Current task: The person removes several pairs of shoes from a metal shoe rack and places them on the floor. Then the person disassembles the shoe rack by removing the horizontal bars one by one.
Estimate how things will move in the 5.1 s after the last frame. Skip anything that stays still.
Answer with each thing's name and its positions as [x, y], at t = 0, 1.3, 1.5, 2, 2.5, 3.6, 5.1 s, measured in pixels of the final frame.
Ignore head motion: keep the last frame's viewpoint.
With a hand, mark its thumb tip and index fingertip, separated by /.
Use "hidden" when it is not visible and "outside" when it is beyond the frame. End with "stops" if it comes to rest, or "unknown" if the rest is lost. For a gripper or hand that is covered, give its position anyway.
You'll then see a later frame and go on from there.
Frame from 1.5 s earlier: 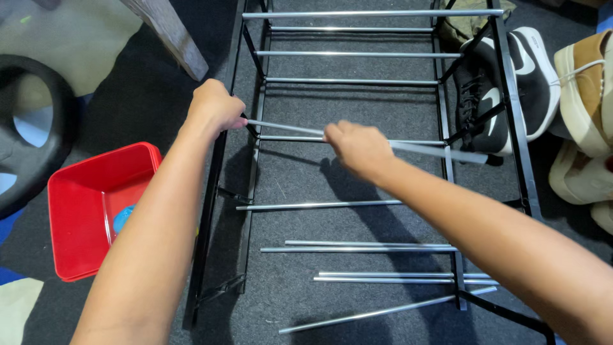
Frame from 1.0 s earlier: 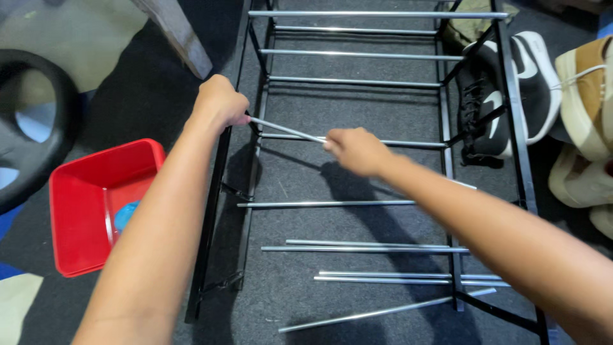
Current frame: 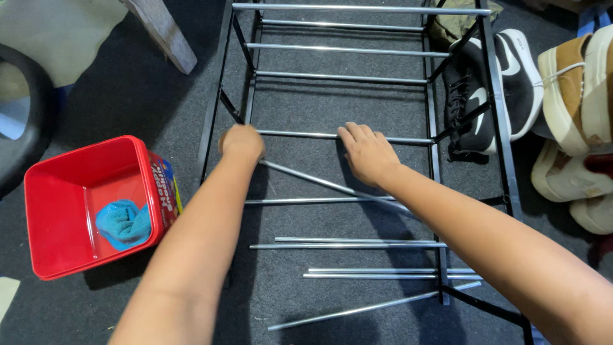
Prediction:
black metal shoe rack: [347, 110] [353, 113] [357, 118] [350, 123] [349, 126] [363, 129] [359, 125]
silver metal rod: [343, 137] [347, 144] [350, 145] [340, 150] [336, 147] [333, 221] hidden
bundle of silver metal rods: [369, 264] [369, 264] [369, 264] [369, 264] [369, 264] [369, 264] [443, 272]
left hand: [259, 142]/[251, 138] [274, 139]/[235, 124] [339, 149]/[334, 127] [431, 155]/[431, 153] [433, 153]/[435, 152] [401, 323]/[412, 236] [414, 274]/[421, 272]
right hand: [348, 155]/[342, 130] [348, 140]/[354, 138] [388, 157]/[400, 158] [439, 172]/[447, 168] [445, 168]/[452, 166] [508, 203]/[558, 141] [513, 201]/[535, 168]

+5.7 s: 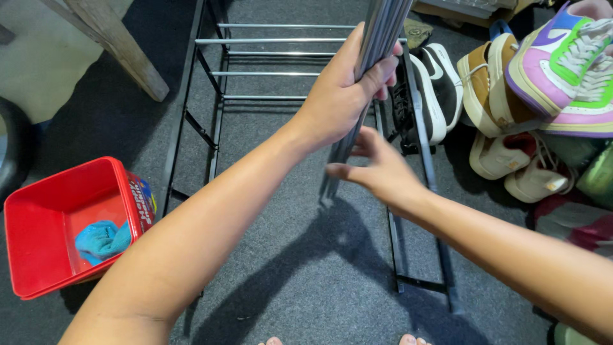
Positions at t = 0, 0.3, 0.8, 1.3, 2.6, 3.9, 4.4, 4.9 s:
black metal shoe rack: [302, 115] [302, 115] [302, 115] [302, 115] [302, 115] outside outside [308, 63]
bundle of silver metal rods: [367, 81] [362, 99] [345, 100] [501, 137] [459, 211] stops
left hand: [394, 66]/[396, 52] [396, 97]/[387, 78] [379, 82]/[362, 103] [370, 56]/[379, 58] [292, 106]/[292, 95] outside outside [191, 68]/[208, 71]
right hand: [330, 172]/[343, 132] [319, 169]/[322, 155] [321, 175]/[325, 166] [469, 165]/[479, 170] [461, 187]/[455, 193] [431, 87]/[439, 70] [414, 34]/[414, 29] [469, 77]/[423, 101]

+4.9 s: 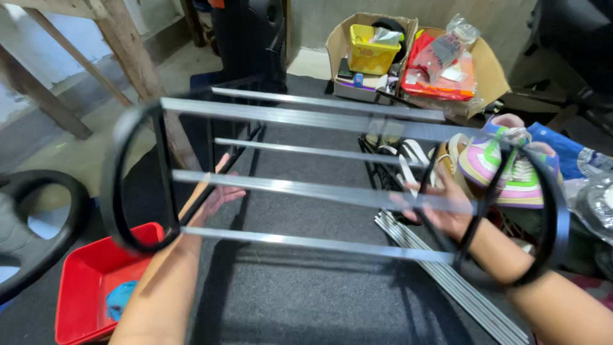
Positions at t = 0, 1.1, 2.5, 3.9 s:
black metal shoe rack: [321, 163] [314, 197] [314, 196] [306, 203]
left hand: [225, 161]/[236, 161] [258, 176]/[251, 158] [400, 252]/[402, 250] [386, 279]/[385, 278]
right hand: [438, 169]/[406, 186] [393, 192]/[397, 177] [418, 242]/[403, 240] [394, 278]/[396, 269]

